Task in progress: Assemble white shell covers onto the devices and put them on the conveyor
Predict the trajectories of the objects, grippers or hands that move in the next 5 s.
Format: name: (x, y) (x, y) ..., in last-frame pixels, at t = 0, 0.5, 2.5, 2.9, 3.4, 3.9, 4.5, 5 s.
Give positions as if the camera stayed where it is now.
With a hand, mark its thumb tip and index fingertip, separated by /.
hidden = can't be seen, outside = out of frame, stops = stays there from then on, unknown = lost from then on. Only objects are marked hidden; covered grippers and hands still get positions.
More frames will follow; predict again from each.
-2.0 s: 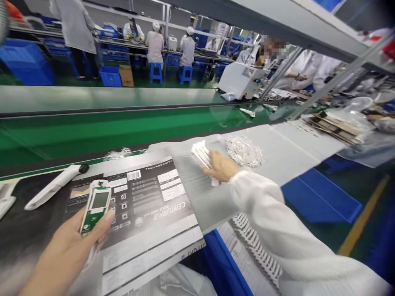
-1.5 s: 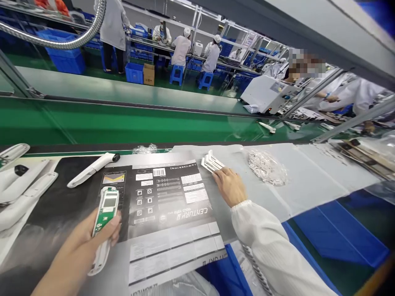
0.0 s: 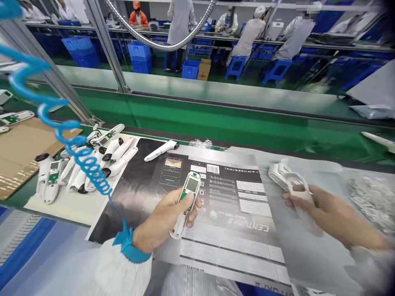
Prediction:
white thermometer body: (187, 201) (209, 191) (122, 106) stops
white thermometer body: (162, 150) (162, 150) (166, 145) (178, 175) (185, 180) (176, 182) (191, 220) (170, 195)
white shell cover: (302, 201) (216, 196) (122, 104) stops
left hand: (195, 192)/(200, 204) (203, 195)/(201, 181) (168, 150)/(164, 147) (192, 173)/(192, 183) (194, 187)/(192, 194) (175, 190)/(180, 185) (169, 235)/(183, 215) (173, 204)/(168, 206)
right hand: (281, 195)/(287, 195) (212, 184)/(207, 175) (235, 197)/(230, 191) (199, 171)/(198, 167) (203, 176)/(197, 182) (207, 142)/(209, 141) (203, 158)/(200, 154) (308, 199)/(308, 197)

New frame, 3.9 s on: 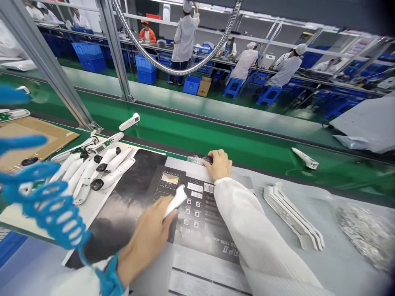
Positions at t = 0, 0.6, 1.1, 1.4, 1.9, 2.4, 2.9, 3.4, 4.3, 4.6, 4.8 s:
white thermometer body: (175, 202) (185, 245) (167, 216) (174, 217) (223, 220) (237, 225) (217, 224) (176, 185) (149, 120) stops
white thermometer body: (305, 158) (305, 158) (305, 158) (305, 158) (305, 158) (305, 158) (305, 158) (305, 158) (305, 158) (305, 158) (237, 136)
white shell cover: hidden hidden (300, 215) (317, 224) (237, 235) (246, 235) (220, 232) (176, 183) (149, 118) stops
left hand: (172, 209)/(176, 203) (160, 261)/(176, 236) (168, 225)/(162, 226) (174, 221)/(167, 227) (207, 223)/(208, 208) (216, 225)/(218, 210) (202, 223)/(193, 209) (187, 189)/(182, 181) (135, 165)/(131, 169) (157, 203)/(161, 184) (155, 221)/(159, 197)
right hand: (206, 158)/(208, 157) (201, 176)/(198, 171) (303, 228)/(302, 226) (309, 233)/(308, 233) (225, 235)/(220, 216) (233, 221)/(225, 211) (226, 203)/(209, 206) (218, 199)/(207, 195) (205, 243)/(198, 215) (241, 155)/(244, 149) (233, 145)/(240, 142)

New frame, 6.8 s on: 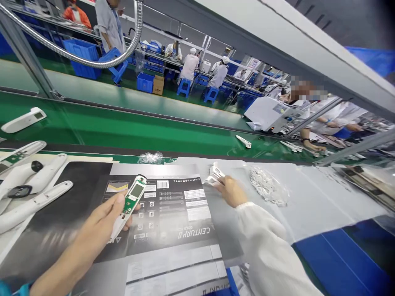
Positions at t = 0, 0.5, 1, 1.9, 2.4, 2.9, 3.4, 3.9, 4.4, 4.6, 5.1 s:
white thermometer body: (129, 206) (144, 195) (152, 206) (89, 149) (8, 131) stops
white thermometer body: (34, 206) (34, 206) (34, 206) (34, 206) (6, 197) (4, 212) (126, 222) (126, 215) (100, 195) (102, 196) (110, 222)
white shell cover: (214, 180) (154, 196) (156, 210) (88, 146) (8, 128) stops
left hand: (130, 194)/(136, 194) (153, 201)/(153, 188) (160, 219)/(154, 208) (107, 153)/(108, 148) (71, 173)/(65, 170) (70, 195)/(67, 197) (138, 220)/(138, 229) (136, 216)/(136, 216) (115, 198)/(116, 201) (112, 199)/(112, 206) (115, 227)/(117, 227)
right hand: (217, 183)/(216, 185) (161, 188)/(160, 177) (172, 177)/(156, 188) (175, 189)/(178, 184) (181, 201)/(180, 196) (120, 207)/(128, 190) (149, 213)/(146, 196) (149, 200)/(146, 206) (156, 155)/(155, 153) (183, 163)/(183, 163) (230, 190)/(234, 188)

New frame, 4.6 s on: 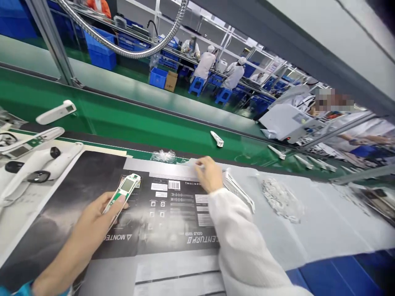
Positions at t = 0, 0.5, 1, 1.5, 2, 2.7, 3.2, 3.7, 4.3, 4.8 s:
white thermometer body: (122, 196) (127, 222) (134, 208) (148, 208) (145, 202) (162, 214) (156, 217) (157, 214) (163, 219) (166, 221)
white shell cover: (238, 192) (236, 190) (240, 204) (203, 205) (166, 214) (169, 216) (158, 219) (158, 218) (165, 223) (167, 225)
left hand: (126, 197)/(123, 203) (127, 226)/(127, 225) (136, 206)/(133, 206) (157, 210)/(151, 202) (144, 200)/(147, 200) (160, 218)/(161, 201) (158, 219)/(153, 206) (162, 219)/(162, 197) (160, 229)/(157, 214) (164, 231)/(161, 216)
right hand: (196, 166)/(195, 165) (242, 200)/(245, 197) (238, 203)/(240, 200) (209, 192)/(210, 186) (182, 213)/(178, 199) (172, 204)/(166, 196) (173, 192)/(162, 197) (172, 193)/(161, 197) (173, 185)/(168, 199) (172, 188)/(169, 203)

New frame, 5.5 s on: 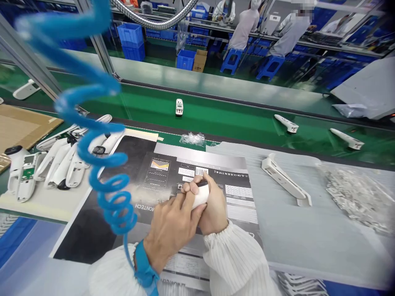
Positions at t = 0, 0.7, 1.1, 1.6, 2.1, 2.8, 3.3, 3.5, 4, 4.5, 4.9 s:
white thermometer body: (199, 195) (166, 197) (136, 144) (96, 84) stops
white thermometer body: (179, 107) (179, 107) (179, 107) (154, 100) (162, 115) (168, 156) (149, 159) (152, 168) (182, 184) (201, 165) (199, 165)
white shell cover: (201, 199) (162, 197) (136, 140) (96, 81) stops
white shell cover: hidden hidden hidden hidden hidden (286, 176) (286, 176) (275, 162) (270, 176) (209, 174) (206, 170)
left hand: (200, 204)/(196, 187) (173, 182)/(187, 208) (155, 148)/(154, 159) (158, 98)/(153, 98) (172, 113)/(167, 104) (180, 165)/(178, 166) (154, 161)/(155, 170) (157, 170)/(158, 178) (174, 174)/(174, 188) (196, 173)/(195, 165) (192, 178)/(194, 168)
right hand: (202, 171)/(199, 181) (187, 186)/(184, 174) (198, 180)/(199, 172) unknown

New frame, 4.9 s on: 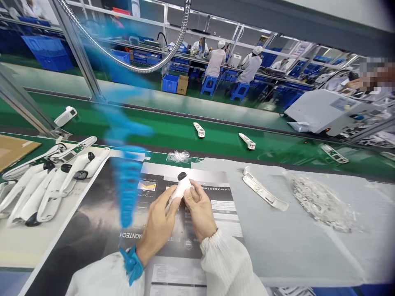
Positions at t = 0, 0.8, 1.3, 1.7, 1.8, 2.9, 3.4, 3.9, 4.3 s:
white thermometer body: (180, 188) (160, 191) (121, 124) (101, 118) stops
white thermometer body: (199, 129) (199, 129) (199, 129) (170, 123) (153, 127) (145, 195) (153, 198) (160, 200) (218, 200)
white shell cover: (187, 192) (165, 194) (121, 121) (101, 116) stops
white shell cover: (264, 190) (264, 190) (264, 190) (264, 190) (264, 190) (264, 190) (259, 187) (203, 203) (214, 206)
left hand: (178, 198)/(181, 187) (181, 200)/(180, 184) (135, 133)/(131, 130) (138, 165)/(139, 162) (133, 158)/(136, 151) (142, 220)/(146, 199) unknown
right hand: (188, 186)/(187, 179) (181, 186)/(173, 191) (194, 148)/(193, 149) (173, 131)/(176, 127) (165, 133)/(165, 130) (186, 156)/(187, 156) (262, 191)/(263, 190) (205, 205)/(198, 194) (208, 211)/(206, 192)

